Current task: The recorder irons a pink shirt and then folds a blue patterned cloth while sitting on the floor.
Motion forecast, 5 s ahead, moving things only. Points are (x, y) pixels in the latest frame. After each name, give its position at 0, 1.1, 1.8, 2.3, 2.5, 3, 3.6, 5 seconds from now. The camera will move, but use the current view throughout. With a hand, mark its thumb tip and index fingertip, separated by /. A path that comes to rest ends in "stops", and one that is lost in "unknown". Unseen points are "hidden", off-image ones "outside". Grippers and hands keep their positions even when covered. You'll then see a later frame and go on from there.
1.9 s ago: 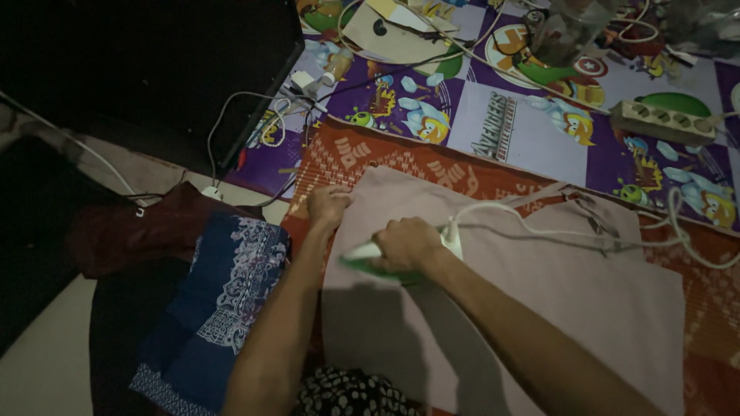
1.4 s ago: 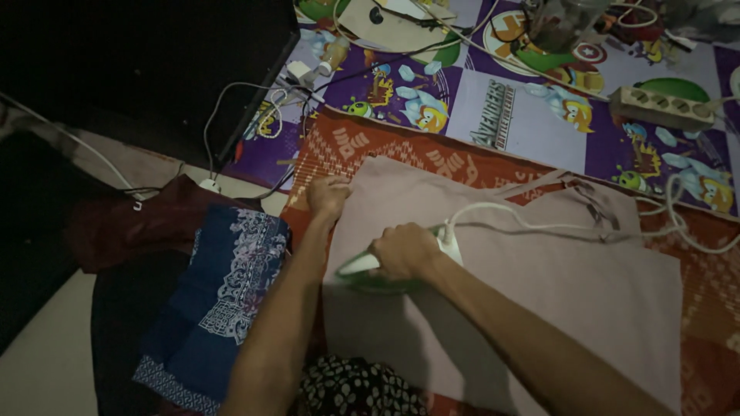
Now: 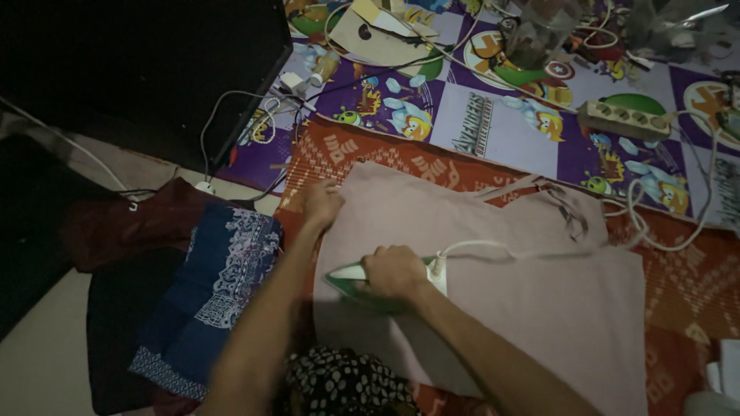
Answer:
green and white iron: (390, 282) (402, 292) (403, 314) (407, 338) (408, 333) (417, 351) (459, 390) (521, 401)
left hand: (340, 196)/(339, 185) (333, 250)/(334, 244) (329, 246)/(333, 242) (331, 252)/(332, 250) (331, 256)/(333, 245) (334, 298)/(333, 293) (335, 303)/(334, 297) (386, 350)/(393, 336)
right hand: (355, 289)/(373, 270) (358, 299)/(390, 289) (368, 330)/(389, 304) (368, 359)/(401, 330) (369, 334)/(394, 315) (378, 358)/(400, 336) (421, 388)/(447, 368) (482, 380)/(500, 365)

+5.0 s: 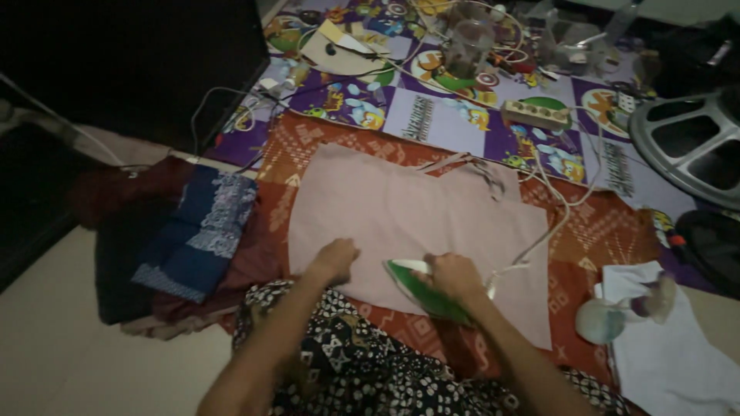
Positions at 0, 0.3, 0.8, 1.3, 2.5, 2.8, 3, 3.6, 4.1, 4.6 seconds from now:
green and white iron: (442, 288) (461, 293) (473, 290) (468, 287) (493, 288) (498, 298) stops
left hand: (345, 271)/(350, 262) (347, 261)/(353, 259) (347, 260)/(351, 260) (372, 270)/(383, 244) (373, 274)/(384, 241) (373, 273)/(385, 241) (374, 275)/(382, 244) (371, 270)/(383, 243) (396, 244)/(409, 228) (400, 248)/(412, 238)
right hand: (412, 273)/(428, 267) (437, 278)/(446, 269) (451, 268)/(466, 262) (451, 265)/(470, 264) (470, 264)/(489, 264) (474, 280)/(483, 271) (475, 270)/(486, 267) (517, 228)/(528, 223) (555, 240)/(578, 219) (538, 245)/(556, 223)

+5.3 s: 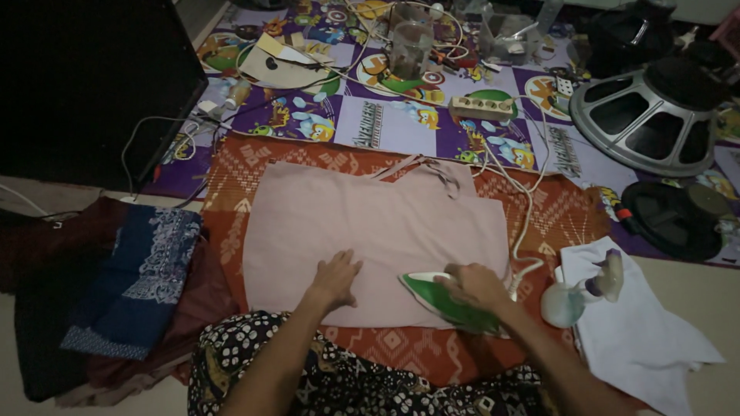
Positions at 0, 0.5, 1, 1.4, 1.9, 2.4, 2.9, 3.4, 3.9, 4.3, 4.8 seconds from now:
green and white iron: (459, 298) (441, 299) (424, 290) (440, 281) (481, 261) (498, 249) (514, 234) (480, 232) (462, 224) (507, 222) (438, 184)
left hand: (354, 309)/(358, 260) (353, 310)/(359, 261) (353, 308)/(360, 254) (348, 310)/(364, 249) (347, 311)/(382, 245) (350, 313)/(388, 245) (348, 301)/(387, 245) (383, 236)/(376, 204) (382, 231)/(370, 197) (382, 230)/(368, 196) (389, 303)/(376, 263)
right hand: (438, 276)/(447, 276) (419, 288)/(425, 285) (396, 281)/(408, 277) (417, 266)/(429, 262) (465, 235)/(484, 242) (488, 215)/(506, 229) (513, 199)/(524, 217) (469, 207)/(484, 214) (446, 198)/(464, 206) (497, 196)/(509, 207) (453, 191)/(457, 186)

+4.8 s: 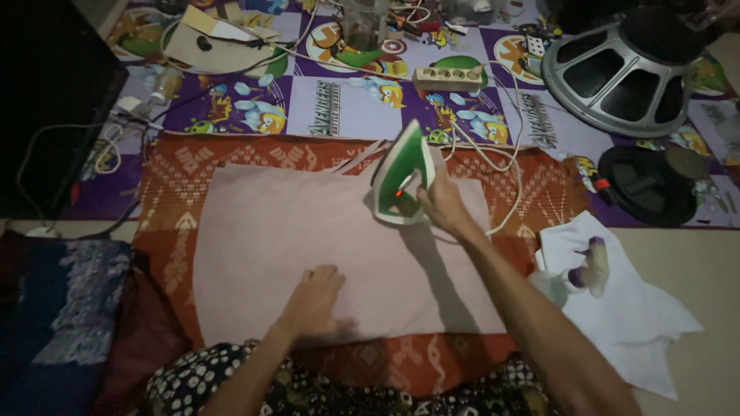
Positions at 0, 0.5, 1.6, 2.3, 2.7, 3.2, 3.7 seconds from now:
green and white iron: (404, 180) (403, 199) (403, 199) (511, 185) (539, 180) stops
left hand: (358, 324)/(341, 278) (326, 350)/(330, 327) (316, 322)/(319, 321) (358, 303)/(365, 286) (362, 318)/(363, 294) (360, 343)/(362, 324) (339, 340)/(350, 323)
right hand: (419, 188)/(424, 181) (458, 245)/(473, 230) (430, 242)/(453, 213) (521, 195)/(533, 193) (544, 183)/(558, 194) (427, 282)/(428, 264) (369, 343)/(371, 330)

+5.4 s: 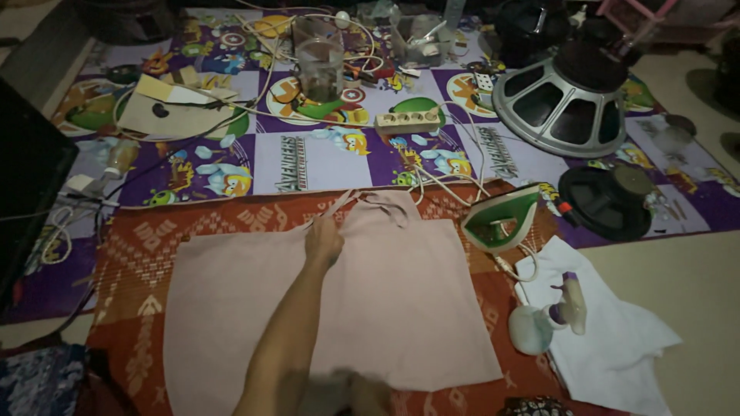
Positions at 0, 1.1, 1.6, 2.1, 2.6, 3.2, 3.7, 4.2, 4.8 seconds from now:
pink shirt with straps: (332, 306) (314, 294) (303, 304) (314, 258) (324, 288) (329, 272) (337, 269) (344, 228) (340, 304)
left hand: (333, 234)/(333, 229) (250, 214)/(245, 218) (227, 218)/(221, 215) (171, 198)/(136, 180) (171, 216)/(174, 209) (189, 247)/(194, 233) (216, 203)/(223, 203) (218, 255)/(220, 246) (263, 390)/(266, 391)
right hand: (361, 390)/(370, 398) (391, 306)/(400, 311) (396, 306)/(399, 312) (448, 219)/(448, 226) (467, 205)/(458, 215) (473, 216)/(465, 211) (461, 194)/(461, 185) (473, 225)/(467, 224) (448, 346)/(453, 336)

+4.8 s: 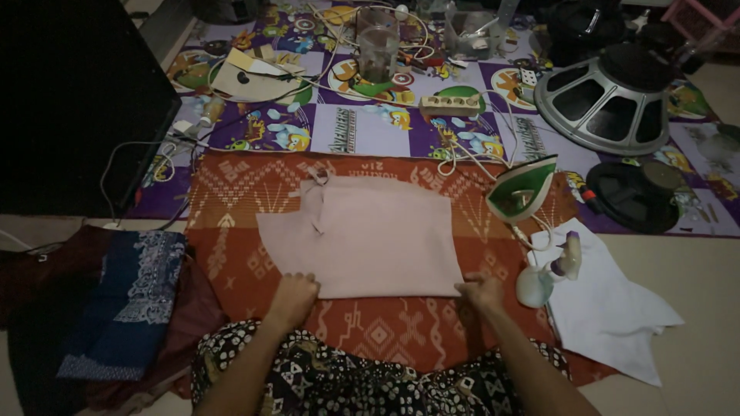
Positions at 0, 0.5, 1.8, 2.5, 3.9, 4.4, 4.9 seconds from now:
green and white iron: (521, 191) (521, 191) (521, 191) (498, 169) (372, 227) (385, 231) (414, 231)
pink shirt with straps: (372, 240) (375, 256) (369, 256) stops
left hand: (306, 292)/(309, 293) (314, 319)/(310, 309) (357, 256)/(334, 225) (370, 272)/(348, 239) stops
right hand: (459, 286)/(465, 280) (463, 307)/(471, 307) (456, 237)/(475, 229) (516, 166)/(525, 161) (354, 210)/(369, 212) (366, 215)/(383, 219) (401, 211)/(415, 215)

